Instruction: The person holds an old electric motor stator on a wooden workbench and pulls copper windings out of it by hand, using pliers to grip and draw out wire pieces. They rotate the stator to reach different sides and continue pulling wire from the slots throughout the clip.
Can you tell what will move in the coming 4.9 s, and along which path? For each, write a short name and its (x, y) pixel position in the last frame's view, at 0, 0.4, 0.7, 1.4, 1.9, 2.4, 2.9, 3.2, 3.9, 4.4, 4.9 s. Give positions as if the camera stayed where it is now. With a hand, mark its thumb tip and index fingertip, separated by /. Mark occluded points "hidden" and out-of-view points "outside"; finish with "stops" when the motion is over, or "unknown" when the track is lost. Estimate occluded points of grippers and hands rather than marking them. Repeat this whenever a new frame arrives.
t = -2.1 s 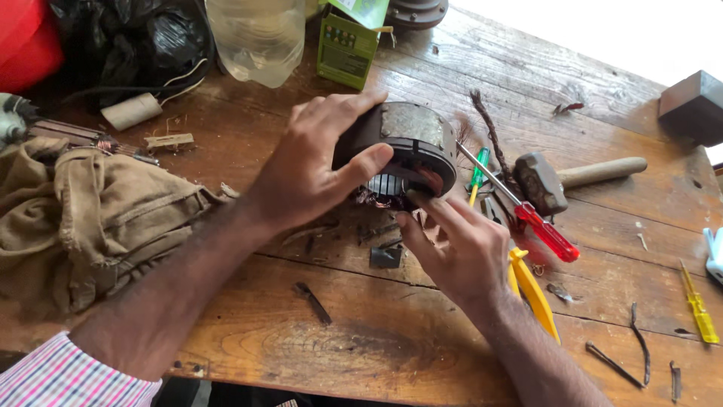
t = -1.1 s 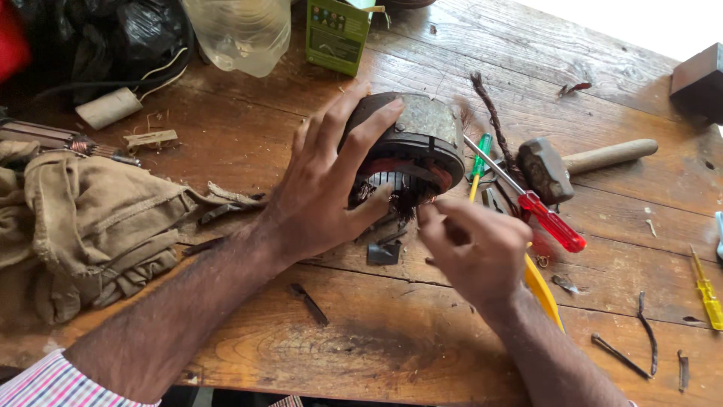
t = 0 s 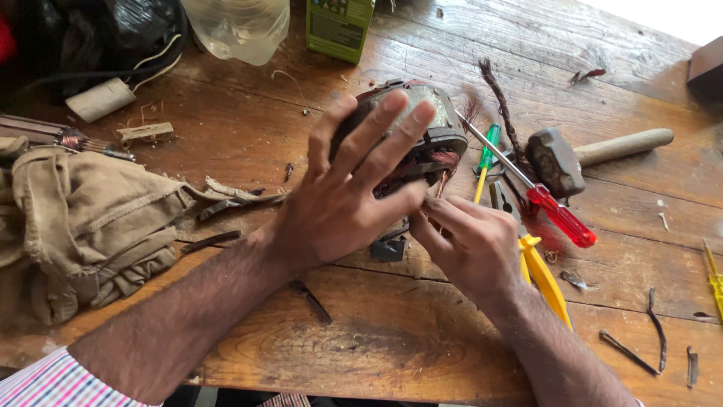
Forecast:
left hand: (406, 198)/(410, 191) (420, 197)/(419, 165) (410, 213)/(393, 188) (419, 185)/(414, 174) (409, 177)/(401, 158) (409, 177)/(407, 158) (417, 189)/(423, 174) (414, 173)/(419, 157) (419, 181)/(419, 166) (433, 177)/(449, 153) (417, 187)/(430, 154)
right hand: (413, 216)/(414, 200) (408, 208)/(423, 175) (410, 203)/(429, 177) (420, 192)/(419, 173) (418, 208)/(431, 183) (413, 195)/(422, 179) (420, 190)/(423, 176) (425, 194)/(430, 176) (412, 206)/(426, 186) (423, 203)/(418, 188) (420, 204)/(432, 169)

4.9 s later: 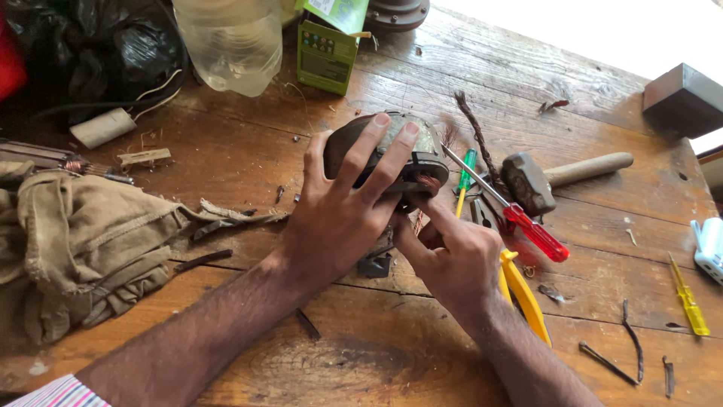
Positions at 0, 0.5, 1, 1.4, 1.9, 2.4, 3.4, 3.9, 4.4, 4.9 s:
round metal motor stator: (392, 163) (388, 161) (388, 162) (387, 163) (391, 163) (383, 181) (390, 182) (395, 187) stops
left hand: (398, 205)/(408, 175) (383, 195)/(400, 172) (384, 195)/(385, 174) (392, 188)/(378, 175) (351, 168)/(350, 169) (332, 161)/(323, 144) (380, 222)/(373, 194) (350, 230)/(351, 232) (323, 330)/(344, 322) (378, 288)/(316, 185)
right hand: (401, 222)/(411, 189) (392, 233)/(396, 196) (392, 225)/(403, 185) (396, 225)/(398, 199) (414, 216)/(417, 189) (401, 213)/(424, 160) (405, 259)/(439, 145) (407, 259)/(443, 148) (408, 258)/(442, 150) (409, 260)/(444, 154)

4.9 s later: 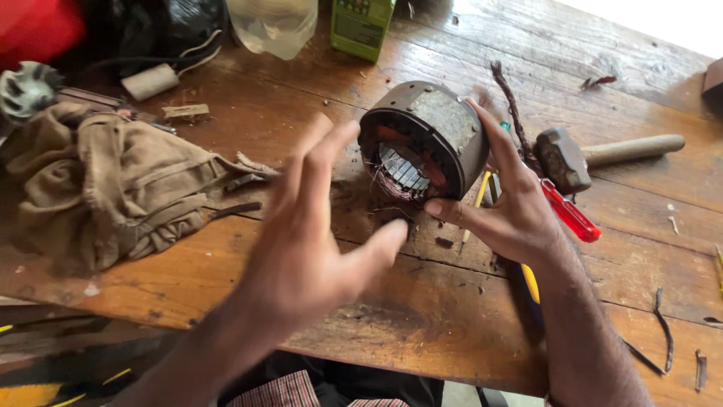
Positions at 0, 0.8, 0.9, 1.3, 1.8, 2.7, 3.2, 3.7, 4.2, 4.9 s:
round metal motor stator: (423, 142) (425, 151) (427, 150) (430, 152) (438, 153) (436, 147) (454, 153) (441, 136) stops
left hand: (397, 228)/(343, 119) outside/(377, 392) outside (394, 184)/(379, 174) (379, 139)/(384, 143) (407, 87)/(404, 89) (425, 139)/(411, 116) (426, 252)/(447, 242) (412, 221)/(415, 197) (422, 206)/(424, 182)
right hand: (430, 213)/(473, 105) (433, 217)/(476, 110) (434, 216)/(479, 108) (436, 218)/(480, 109) (438, 220)/(484, 107) (437, 218)/(483, 107) (494, 210)/(507, 123) (468, 197)/(475, 201) (419, 225)/(427, 182) (424, 272)/(418, 261)

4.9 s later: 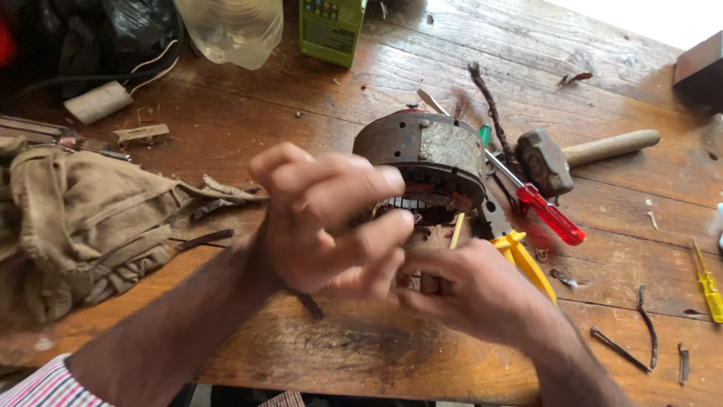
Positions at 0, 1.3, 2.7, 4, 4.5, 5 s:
left hand: (405, 245)/(405, 221) (418, 245)/(428, 226) (422, 251)/(448, 238) (412, 236)/(412, 234) (417, 240)/(415, 238) (418, 260)/(430, 244)
right hand: (411, 296)/(404, 284) (414, 264)/(436, 239) (417, 260)/(450, 252) (493, 185)/(477, 170) (495, 253)/(525, 250) (410, 284)/(414, 275)

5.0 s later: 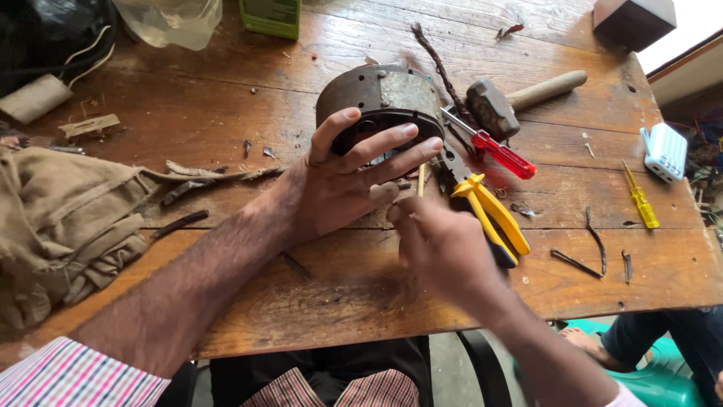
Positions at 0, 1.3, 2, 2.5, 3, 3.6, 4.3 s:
round metal motor stator: (380, 119) (382, 118) (393, 101) (387, 105) (377, 100) (380, 115) (379, 115)
thin copper wire strands: hidden hidden hidden hidden (397, 187) (410, 218) (403, 194)
left hand: (397, 193)/(405, 177) (396, 191)/(403, 176) (358, 114)/(359, 72) (335, 101)/(335, 61) (348, 127)/(353, 89) (396, 185)/(397, 171) (391, 183)/(403, 166)
right hand: (393, 218)/(396, 211) (526, 285)/(537, 263) (362, 164)/(364, 151) (365, 168)/(378, 155) (403, 228)/(404, 208) (425, 248)/(430, 230) (403, 208)/(403, 196)

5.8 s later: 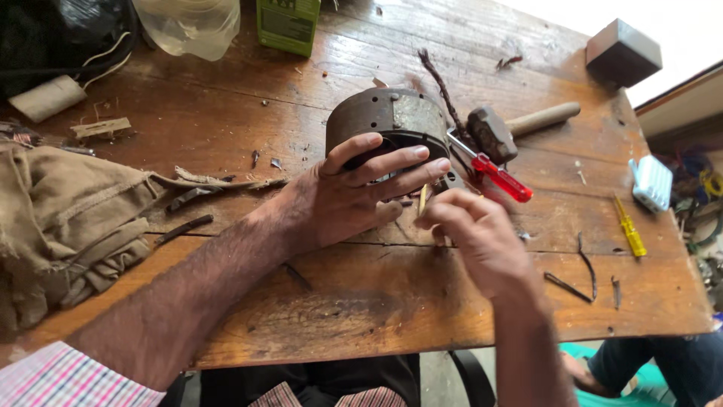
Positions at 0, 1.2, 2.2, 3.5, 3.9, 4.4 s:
thin copper wire strands: (407, 228) (419, 250) (407, 227) (416, 230) (419, 228) (419, 238)
left hand: (385, 204)/(388, 194) (387, 205)/(384, 202) (399, 210)/(392, 200) stops
right hand: (436, 207)/(430, 216) (510, 157)/(517, 123) (416, 238)/(415, 221) (440, 243)/(420, 246) (439, 257)/(443, 240) (445, 264)/(452, 246)

